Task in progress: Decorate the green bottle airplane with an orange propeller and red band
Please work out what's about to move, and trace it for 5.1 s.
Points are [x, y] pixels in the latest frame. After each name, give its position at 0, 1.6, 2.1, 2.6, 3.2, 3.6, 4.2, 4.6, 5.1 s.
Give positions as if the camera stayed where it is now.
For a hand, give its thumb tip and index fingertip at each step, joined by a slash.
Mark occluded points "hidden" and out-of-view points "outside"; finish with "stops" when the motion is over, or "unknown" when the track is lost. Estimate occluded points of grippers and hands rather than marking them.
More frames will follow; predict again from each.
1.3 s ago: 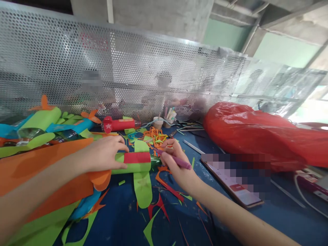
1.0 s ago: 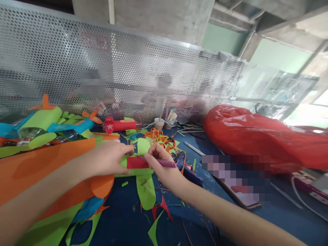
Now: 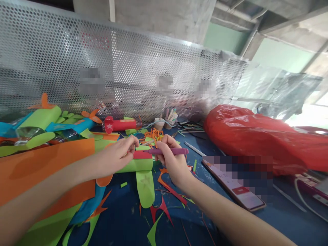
green bottle airplane with orange propeller and red band: [136, 161] [150, 135] [147, 147] [148, 154] [146, 153] [145, 153] [147, 158] stops
purple marker: [167, 152] hidden hidden hidden [171, 157] [166, 166] [160, 174] [157, 177] [161, 176]
left hand: [134, 152]/[137, 150] [135, 115]/[133, 121] [126, 133]/[120, 131] [129, 155]/[119, 133] [125, 168]/[135, 164] [134, 172]/[137, 173] [138, 201]/[142, 190] stops

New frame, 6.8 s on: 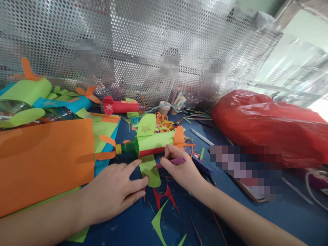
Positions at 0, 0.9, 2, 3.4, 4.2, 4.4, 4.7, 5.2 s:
purple marker: [171, 163] [163, 163] [167, 158] stops
right hand: [162, 159]/[169, 162] [153, 159]/[160, 161] [156, 151]/[163, 156] [158, 153]/[164, 158] stops

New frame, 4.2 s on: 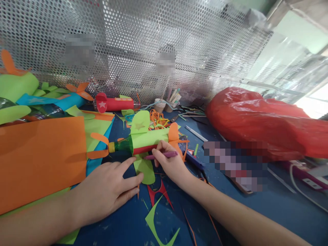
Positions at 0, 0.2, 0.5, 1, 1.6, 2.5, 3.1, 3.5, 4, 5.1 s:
left hand: [137, 187]/[142, 178] [137, 186]/[142, 178] [137, 186]/[142, 177] [137, 187]/[142, 178] [136, 186]/[142, 177] [137, 191]/[144, 178] stops

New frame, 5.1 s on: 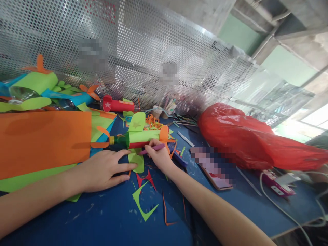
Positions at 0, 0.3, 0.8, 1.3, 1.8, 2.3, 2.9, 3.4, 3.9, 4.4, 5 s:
right hand: [145, 146]/[150, 150] [145, 145]/[150, 150] [145, 145]/[150, 149] [145, 146]/[150, 150] [144, 145]/[150, 149] [144, 145]/[149, 150] [139, 149]/[146, 151] stops

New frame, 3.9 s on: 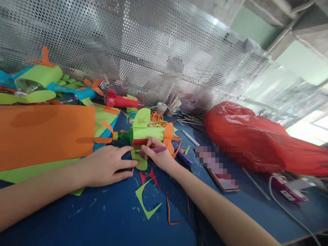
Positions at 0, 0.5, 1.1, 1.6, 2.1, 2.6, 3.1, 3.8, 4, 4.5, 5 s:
purple marker: [153, 150] [154, 150] [154, 149] [154, 149] [154, 149] [155, 149] [154, 149] [154, 150] [154, 150] [160, 148] [159, 148]
right hand: [142, 146]/[148, 149] [143, 145]/[149, 149] [143, 145]/[150, 149] [144, 146]/[150, 149] [144, 145]/[150, 148] [144, 144]/[150, 148] [143, 145]/[149, 149] [143, 145]/[149, 148] [143, 145]/[150, 148] [146, 141]/[151, 150] [147, 142]/[155, 147]

